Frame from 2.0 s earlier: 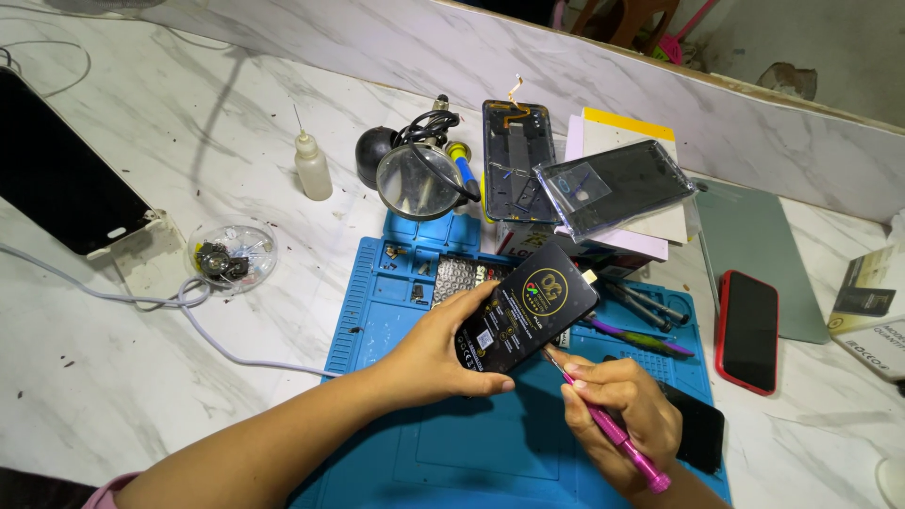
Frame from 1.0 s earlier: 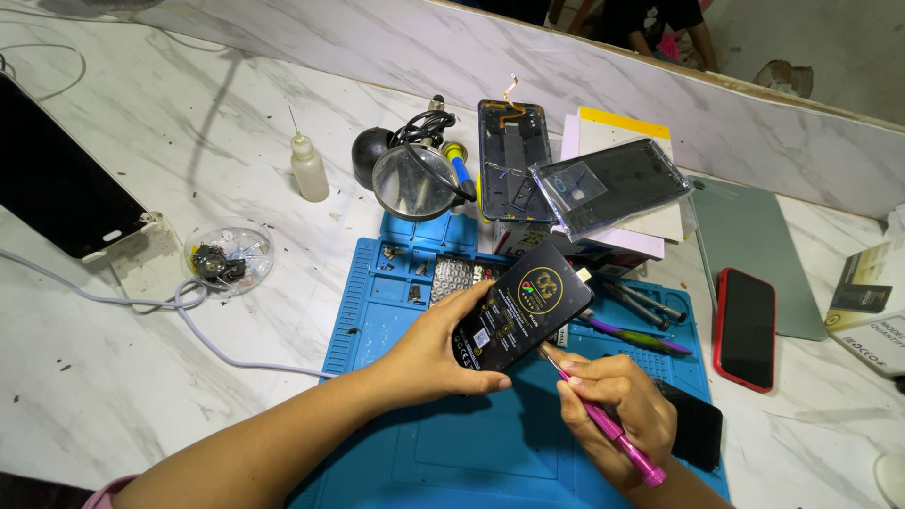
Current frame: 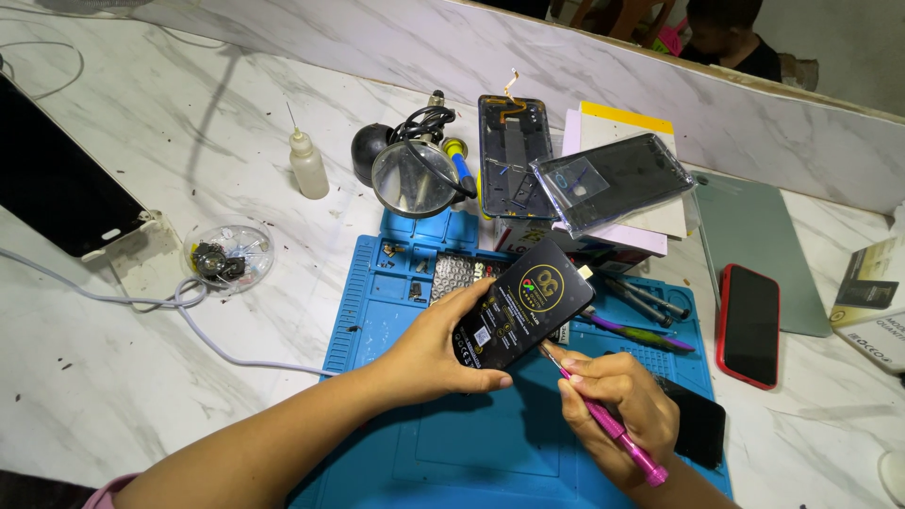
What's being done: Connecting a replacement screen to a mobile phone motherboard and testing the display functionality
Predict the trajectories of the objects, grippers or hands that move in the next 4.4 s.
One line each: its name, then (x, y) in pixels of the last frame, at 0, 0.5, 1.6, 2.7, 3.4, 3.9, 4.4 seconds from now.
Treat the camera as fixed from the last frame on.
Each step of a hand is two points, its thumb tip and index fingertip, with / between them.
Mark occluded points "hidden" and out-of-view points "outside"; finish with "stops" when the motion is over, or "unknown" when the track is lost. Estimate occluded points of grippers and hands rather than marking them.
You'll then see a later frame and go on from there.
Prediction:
pink precision screwdriver: (607, 421) (605, 414) (618, 414) (613, 425) (646, 424) (571, 358) (541, 412)
left hand: (508, 383)/(501, 279) (506, 378)/(499, 281) (506, 380)/(499, 291) (510, 386)/(498, 279) (508, 383)/(496, 282) (493, 367)/(503, 274) (503, 365)/(495, 269)
right hand: (559, 387)/(575, 388) (561, 380)/(571, 378) (570, 380)/(579, 381) (564, 391)/(579, 392) (602, 388)/(603, 387) (560, 375)/(569, 356) (556, 351)/(523, 332)

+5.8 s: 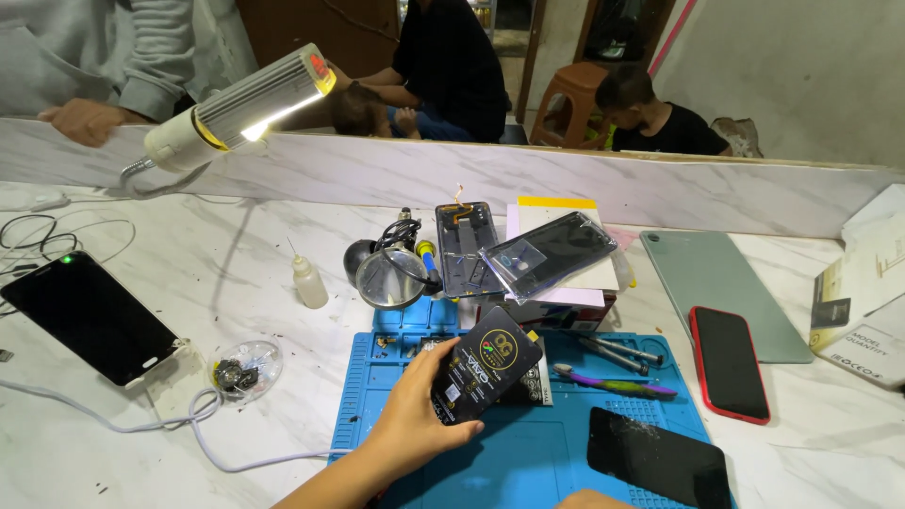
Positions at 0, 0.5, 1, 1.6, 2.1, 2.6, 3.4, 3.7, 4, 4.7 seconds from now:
black phone with printed screen film: (486, 366) (487, 369) (495, 371) (495, 380) (494, 383) (493, 384) (488, 386) stops
pink precision screwdriver: hidden (568, 394) (607, 417) stops
left hand: (478, 427)/(460, 341) (479, 432)/(459, 343) (485, 432)/(466, 346) (475, 396)/(473, 349) (454, 379)/(468, 361) (454, 380)/(468, 364) (446, 385)/(459, 363) stops
right hand: outside (570, 399)/(569, 378) (489, 439)/(482, 383) (495, 433)/(485, 389) (496, 431)/(487, 389) (495, 431)/(485, 390) (491, 433)/(488, 396) (495, 435)/(489, 386) stops

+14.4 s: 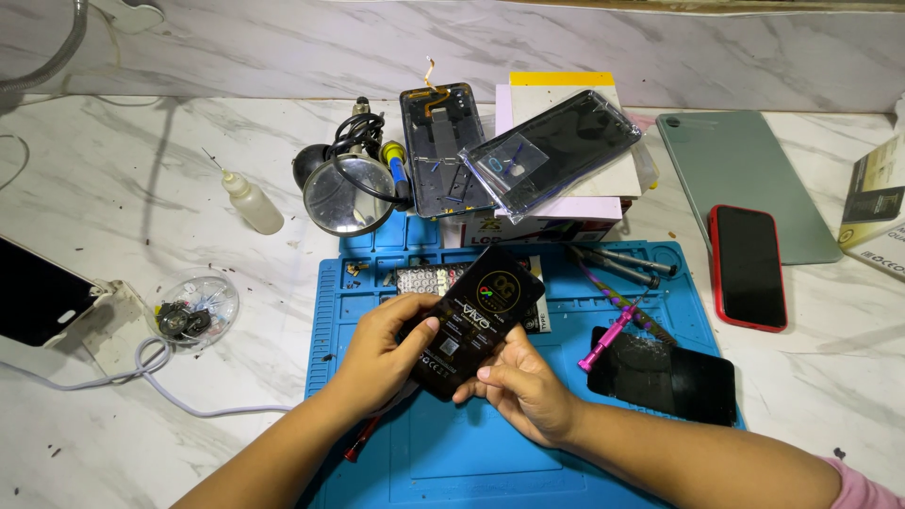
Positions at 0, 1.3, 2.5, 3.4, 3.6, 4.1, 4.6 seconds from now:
left hand: (434, 320)/(446, 308) (428, 320)/(447, 329) stops
right hand: (479, 372)/(471, 323) (478, 395)/(475, 347) (476, 385)/(469, 333) stops

